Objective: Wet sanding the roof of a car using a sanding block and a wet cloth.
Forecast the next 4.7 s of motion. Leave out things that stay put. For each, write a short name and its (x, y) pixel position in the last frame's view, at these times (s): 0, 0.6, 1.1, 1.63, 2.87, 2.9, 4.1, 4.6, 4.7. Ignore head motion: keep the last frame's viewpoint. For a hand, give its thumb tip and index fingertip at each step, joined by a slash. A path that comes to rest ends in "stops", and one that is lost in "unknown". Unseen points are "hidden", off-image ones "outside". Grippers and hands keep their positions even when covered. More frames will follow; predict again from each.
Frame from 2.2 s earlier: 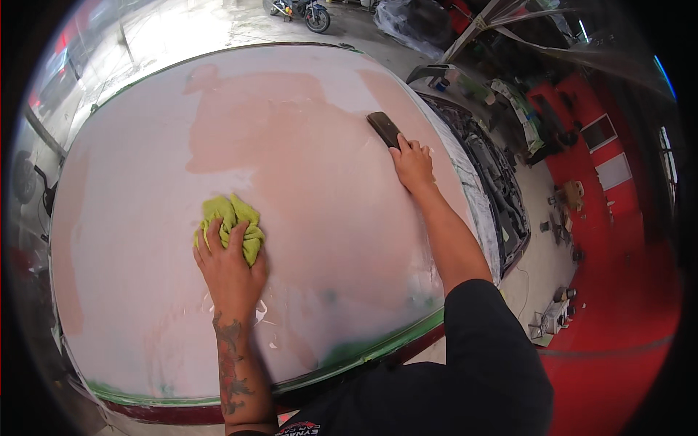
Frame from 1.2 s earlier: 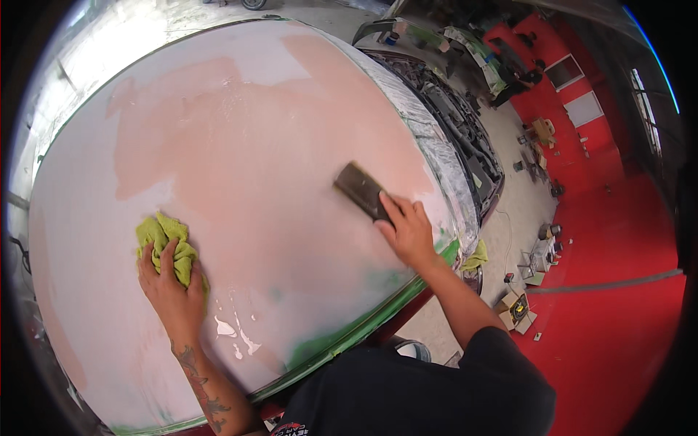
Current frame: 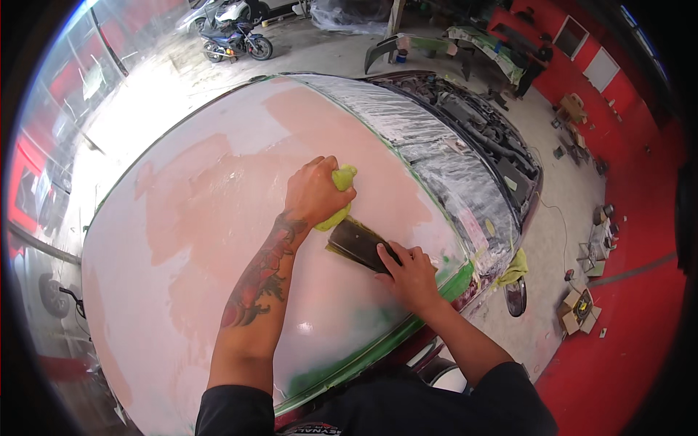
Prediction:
dark sanding block with sandpaper: (363, 246) (350, 190) (340, 138) (337, 126) (362, 174) (364, 190) (361, 169) (346, 200) (339, 182)
lime green cloth: (336, 194) (163, 321) (167, 320) (167, 321) (163, 324) stops
left hand: (346, 189)/(333, 175) (166, 331)/(158, 314) (177, 331)/(165, 317) (176, 332)/(165, 318) (172, 335)/(161, 321) stops
right hand: (379, 276)/(382, 245) (364, 217)/(365, 190) (348, 155)/(352, 136) (349, 144)/(352, 128) (378, 194)/(381, 171) (380, 217)/(383, 191) (373, 191)/(375, 170) (360, 218)/(357, 191) (355, 205)/(351, 179)

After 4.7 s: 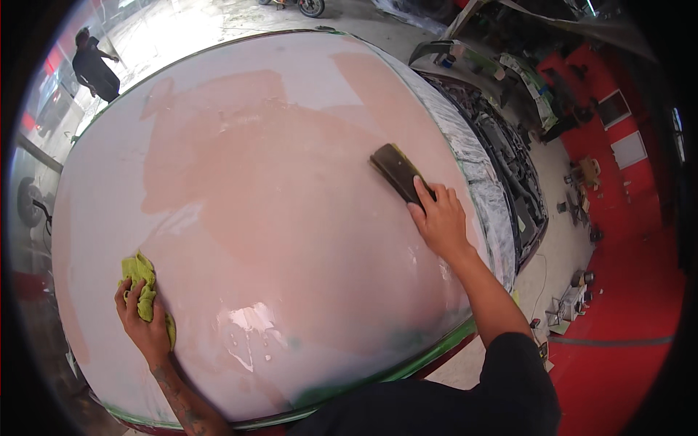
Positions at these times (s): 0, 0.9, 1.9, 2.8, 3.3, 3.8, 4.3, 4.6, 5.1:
dark sanding block with sandpaper: (401, 177) (407, 120) (428, 120) (423, 166) (425, 149) (427, 132) (428, 111) (422, 163) (423, 213)
left hand: (152, 303)/(140, 281) (171, 297)/(155, 278) (162, 296)/(149, 277) (155, 305)/(143, 284) stops
right hand: (411, 206)/(417, 179) (418, 142)/(422, 124) (437, 139)/(443, 124) (431, 194)/(438, 171) (432, 173)/(439, 154) (434, 152)/(441, 136) (434, 129)/(441, 118) (432, 189)/(437, 165) (429, 248)/(438, 218)

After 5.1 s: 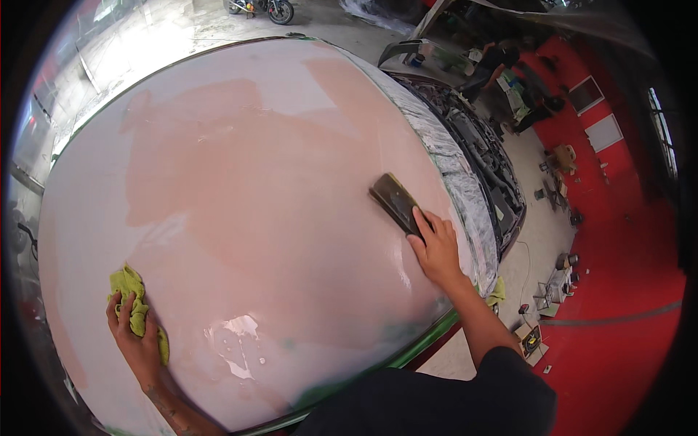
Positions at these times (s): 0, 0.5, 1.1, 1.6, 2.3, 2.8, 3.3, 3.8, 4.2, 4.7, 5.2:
dark sanding block with sandpaper: (400, 206) (401, 187) (356, 212) (252, 182) (239, 235) (206, 184) (198, 180) (219, 212) (266, 270) (246, 163) (266, 117)
lime green cloth: (132, 301) (134, 294) (138, 297) (142, 289) stops
left hand: (146, 317)/(133, 295) (145, 309)/(133, 288) (152, 305)/(136, 285) (156, 298)/(140, 279) (161, 302)/(144, 284) (163, 295)/(146, 276) (162, 299)/(144, 279) stops
right hand: (409, 239)/(415, 209) (408, 218)/(415, 192) (371, 246)/(367, 217) (275, 208)/(263, 180) (269, 264)/(248, 237) (227, 206)/(216, 178) (220, 203)/(209, 174) (247, 236)/(227, 209) (300, 298)/(273, 273) (267, 188)/(259, 160) (288, 143)/(280, 119)

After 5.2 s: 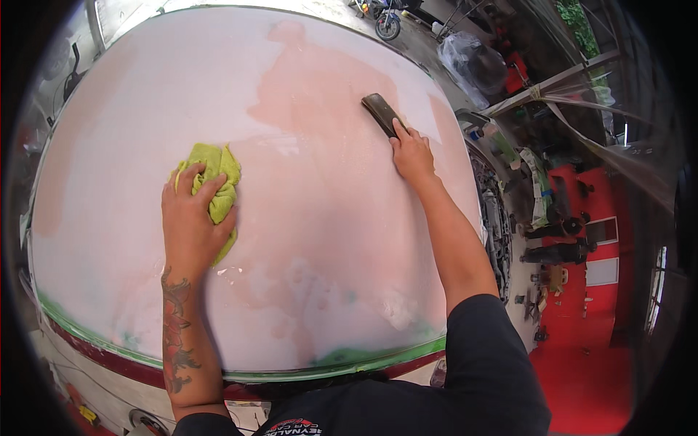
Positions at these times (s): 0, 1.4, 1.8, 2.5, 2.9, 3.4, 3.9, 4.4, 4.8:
dark sanding block with sandpaper: (385, 117) (382, 252) (376, 252) (392, 131) (371, 264) (330, 224) (311, 149) (309, 128) (314, 175)
right hand: (391, 146)/(393, 125) (397, 285)/(400, 255) (379, 287)/(392, 245) (394, 152)/(399, 132) (375, 296)/(378, 266) (340, 260)/(339, 228) (316, 180)/(319, 151) (318, 160)/(322, 133) (334, 205)/(325, 175)

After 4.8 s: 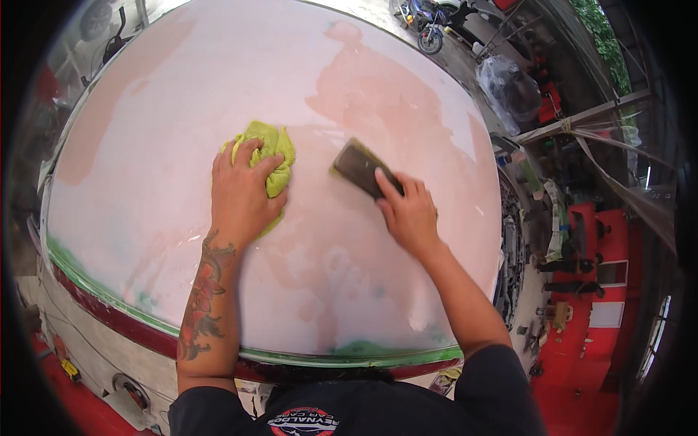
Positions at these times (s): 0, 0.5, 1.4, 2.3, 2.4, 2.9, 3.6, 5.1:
dark sanding block with sandpaper: (368, 171) (368, 219) (374, 124) (375, 180) (409, 118) (405, 184) (439, 186) (466, 236)
lime green cloth: (264, 161) (261, 163) (267, 162) (260, 163) (272, 158) (257, 165) (259, 161) (249, 159)
right hand: (381, 203)/(378, 173) (377, 254)/(378, 222) (376, 145)/(384, 124) (381, 213)/(383, 182) (406, 146)/(413, 127) (409, 212)/(418, 185) (431, 215)/(443, 193) (459, 260)/(475, 244)

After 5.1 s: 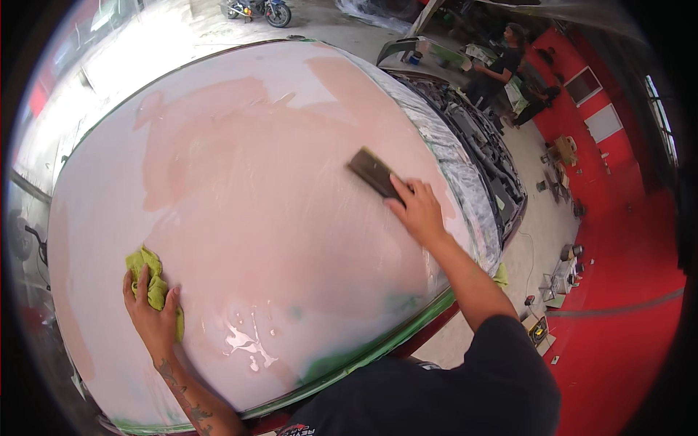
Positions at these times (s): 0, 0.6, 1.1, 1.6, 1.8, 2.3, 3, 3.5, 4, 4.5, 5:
dark sanding block with sandpaper: (378, 178) (401, 169) (398, 180) (390, 200) (397, 135) (373, 154) (360, 100) (369, 118) (373, 196) (379, 178) (384, 144)
right hand: (389, 204)/(395, 177) (406, 191)/(420, 172) (402, 201)/(416, 181) (397, 221)/(410, 196) (397, 157)/(409, 143) (382, 177)/(385, 154) (366, 123)/(372, 107) (377, 140)/(381, 121) (386, 219)/(392, 192) (388, 196)/(398, 173) (392, 161)/(403, 144)

